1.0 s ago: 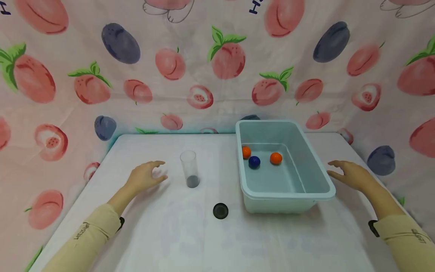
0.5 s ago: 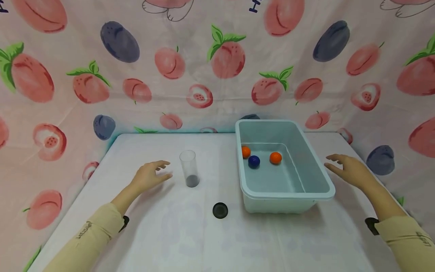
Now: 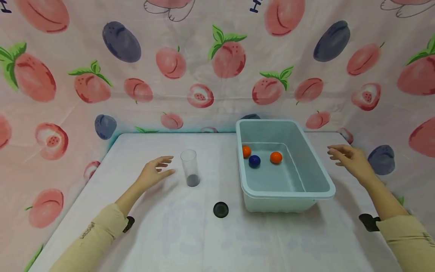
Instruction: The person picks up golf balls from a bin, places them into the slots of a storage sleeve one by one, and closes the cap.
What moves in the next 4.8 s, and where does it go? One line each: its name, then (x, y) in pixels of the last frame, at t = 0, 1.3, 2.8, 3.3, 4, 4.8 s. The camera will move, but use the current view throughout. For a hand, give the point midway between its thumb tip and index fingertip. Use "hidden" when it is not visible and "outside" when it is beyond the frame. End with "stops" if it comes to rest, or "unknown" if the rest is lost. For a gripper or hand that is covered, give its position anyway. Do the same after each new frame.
left hand: (175, 163) (190, 157) (192, 161) stops
right hand: (327, 151) (319, 132) (267, 132) (259, 134) (258, 146) (254, 156)

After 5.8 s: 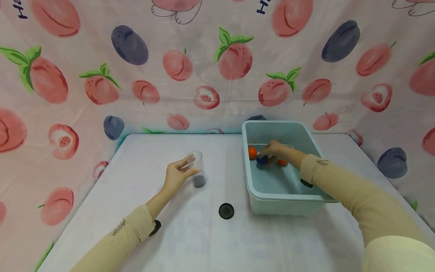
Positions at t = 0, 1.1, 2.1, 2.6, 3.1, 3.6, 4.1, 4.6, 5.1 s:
blue golf ball: (262, 159) (260, 147) (255, 138) (246, 137) (229, 139) (214, 144) (205, 146) (199, 148) (197, 150)
right hand: (262, 155) (260, 143) (255, 133) (247, 132) (230, 134) (213, 139) (203, 142) (197, 144) (195, 147)

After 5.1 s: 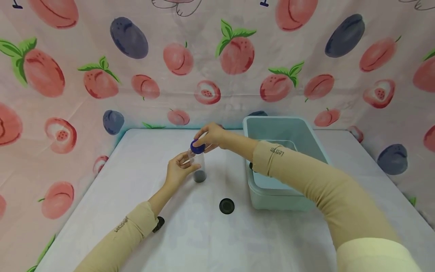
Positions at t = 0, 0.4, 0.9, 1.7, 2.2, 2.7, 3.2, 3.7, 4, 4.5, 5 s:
blue golf ball: (198, 147) (200, 174) stops
right hand: (195, 143) (198, 142) (203, 139) (223, 133) (240, 128) (252, 127) (259, 130) (266, 132) (271, 134) (278, 139) (282, 144)

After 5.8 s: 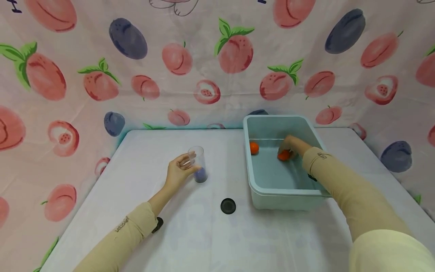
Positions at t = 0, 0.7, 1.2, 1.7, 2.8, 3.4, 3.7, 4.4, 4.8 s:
orange golf ball: (284, 155) (281, 148) (276, 138) (274, 133) (251, 125) (236, 125) (223, 134) (207, 145) (202, 145)
right hand: (281, 150) (278, 144) (273, 134) (270, 128) (251, 118) (236, 119) (221, 128) (204, 140) (199, 141)

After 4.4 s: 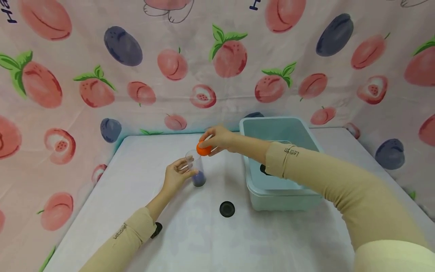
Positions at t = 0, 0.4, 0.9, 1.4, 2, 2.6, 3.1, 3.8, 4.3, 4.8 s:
clear plastic storage tube: (196, 168) (196, 168) (196, 168) (196, 167) (196, 167) (196, 167) (196, 168) (199, 168) (202, 166) (205, 162)
orange golf ball: (204, 148) (199, 148) (196, 149) (195, 168) (195, 168) (195, 168) (195, 168) (199, 168) (202, 166) (205, 163)
left hand: (197, 165) (197, 164) (196, 165) (196, 164) (196, 164) (196, 165) (196, 164) (199, 163) (203, 159) (206, 156)
right hand: (201, 144) (196, 145) (191, 146) (196, 144) (205, 137) (227, 127) (245, 128) (252, 134) (254, 140) (256, 143)

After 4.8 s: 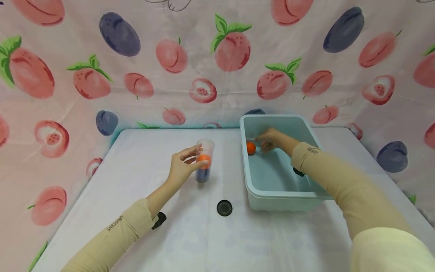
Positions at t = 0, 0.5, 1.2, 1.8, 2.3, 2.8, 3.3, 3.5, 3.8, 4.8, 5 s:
clear plastic storage tube: (204, 160) (207, 161) (211, 163) (214, 164) (220, 161) (221, 157) (221, 156) (223, 155) (224, 155) (206, 155) (201, 155)
blue golf ball: (203, 173) (204, 173) (208, 176) (210, 177) (216, 175) (216, 170) (216, 169) (218, 169) (219, 168) (205, 167) (200, 168)
orange golf ball: (204, 161) (207, 162) (211, 164) (213, 164) (219, 161) (220, 158) (221, 157) (222, 156) (223, 157) (205, 156) (201, 157)
orange golf ball: (251, 148) (251, 148) (251, 151) (253, 141) (253, 134) (247, 132) (240, 134) (238, 135) (227, 146) (206, 145) (201, 146)
left hand: (205, 154) (210, 156) (212, 158) (217, 159) (222, 155) (224, 151) (225, 149) (227, 148) (227, 148) (208, 147) (203, 149)
right hand: (257, 141) (255, 141) (252, 146) (256, 136) (253, 129) (248, 126) (241, 128) (239, 129) (242, 128) (228, 155) (222, 168)

